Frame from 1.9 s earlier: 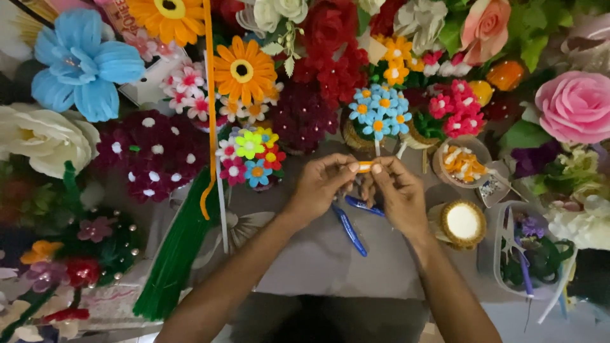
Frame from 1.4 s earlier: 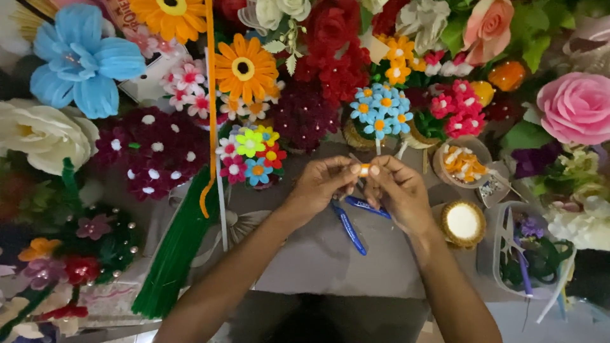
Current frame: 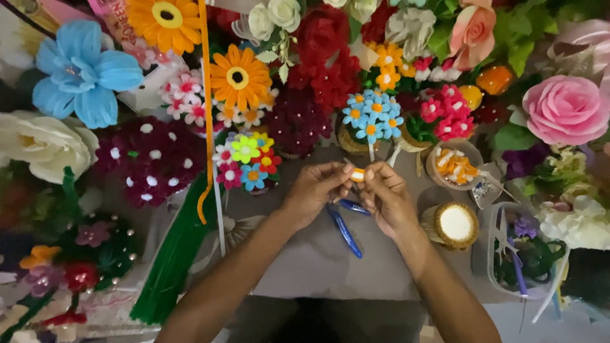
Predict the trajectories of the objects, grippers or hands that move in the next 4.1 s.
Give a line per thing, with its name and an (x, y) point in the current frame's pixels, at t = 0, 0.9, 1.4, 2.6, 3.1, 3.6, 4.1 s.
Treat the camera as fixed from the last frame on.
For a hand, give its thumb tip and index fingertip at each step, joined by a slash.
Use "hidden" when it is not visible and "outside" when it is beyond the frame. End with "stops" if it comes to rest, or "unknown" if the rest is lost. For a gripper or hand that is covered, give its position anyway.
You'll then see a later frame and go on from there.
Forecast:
orange and white pipe cleaner petal: (357, 175) (357, 175) (358, 170) (355, 175) (355, 176) (355, 176) (429, 171)
right hand: (368, 172)/(365, 174) (368, 172)/(363, 173) (360, 176)/(356, 173) (365, 171)/(360, 175) (365, 172)/(360, 174) (365, 177)/(361, 176) (444, 186)/(437, 182)

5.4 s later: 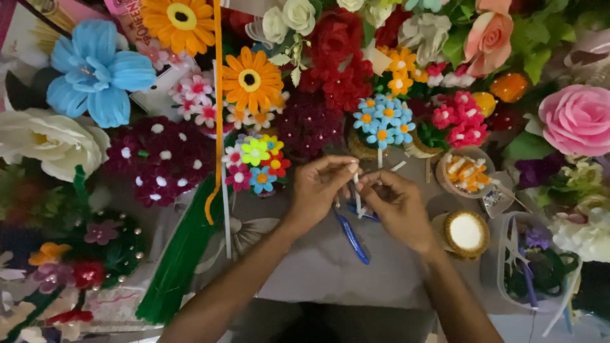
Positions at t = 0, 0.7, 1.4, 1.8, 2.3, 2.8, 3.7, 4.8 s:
short white pipe cleaner piece: (357, 191) (349, 178) (354, 182) (367, 186) (365, 184) (364, 186) stops
left hand: (357, 167)/(356, 158) (346, 153)/(349, 157) (343, 158)/(345, 154) (361, 175)/(363, 167) (362, 183)/(364, 176) (363, 188)/(364, 180) (368, 184)/(368, 180) (367, 189)/(369, 185)
right hand: (358, 186)/(356, 184) (357, 202)/(355, 199) (368, 198)/(368, 183) (377, 175)/(386, 153) (369, 173)/(380, 156) (370, 179)/(377, 166) (369, 176)/(368, 171) (369, 184)/(367, 181)

